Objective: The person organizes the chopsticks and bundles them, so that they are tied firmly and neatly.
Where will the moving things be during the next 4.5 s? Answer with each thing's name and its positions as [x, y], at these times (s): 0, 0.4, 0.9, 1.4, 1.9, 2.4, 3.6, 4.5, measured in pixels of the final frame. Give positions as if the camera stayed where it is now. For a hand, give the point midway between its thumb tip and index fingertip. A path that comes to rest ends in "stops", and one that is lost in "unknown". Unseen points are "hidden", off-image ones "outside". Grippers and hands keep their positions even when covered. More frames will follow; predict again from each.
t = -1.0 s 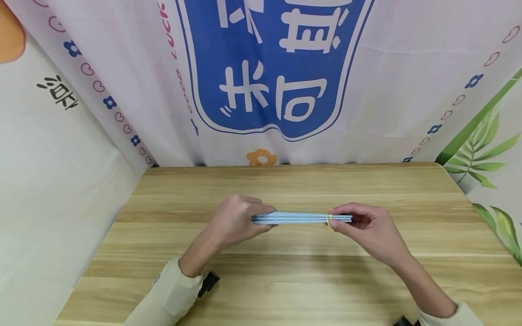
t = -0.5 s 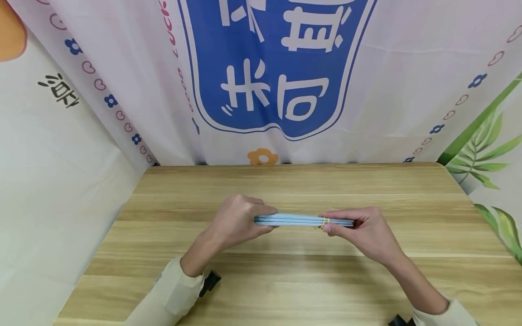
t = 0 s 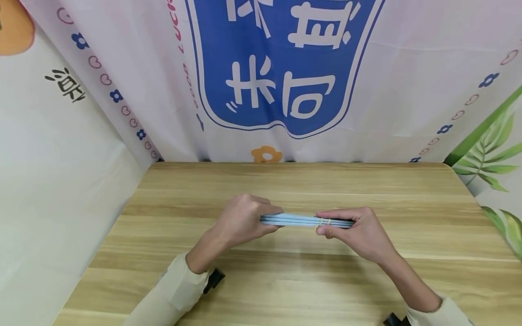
yellow rubber band: [324, 223] [319, 213] [318, 217] [317, 222] [318, 216] [317, 222] [317, 226] [314, 226]
left hand: [275, 219] [272, 215] [273, 217] [277, 220] [277, 218] [279, 221] [281, 225] [283, 226]
right hand: [309, 223] [320, 215] [317, 219] [309, 223] [316, 219] [310, 222] [305, 226] [303, 227]

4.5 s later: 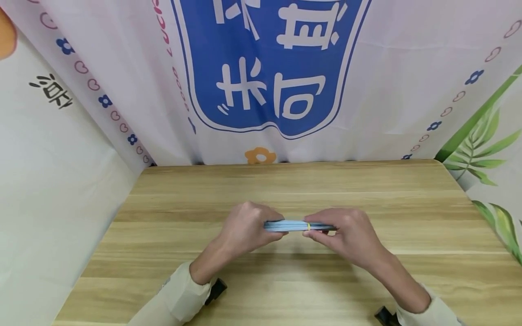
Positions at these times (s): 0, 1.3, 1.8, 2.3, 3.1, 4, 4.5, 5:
yellow rubber band: [308, 226] [303, 224] [300, 227] stops
left hand: [278, 228] [277, 228] [276, 228] [277, 228] [277, 230] [269, 232] [264, 228] [259, 228]
right hand: [298, 227] [296, 227] [291, 229] [292, 227] [290, 230] [323, 231] [330, 229] [330, 229]

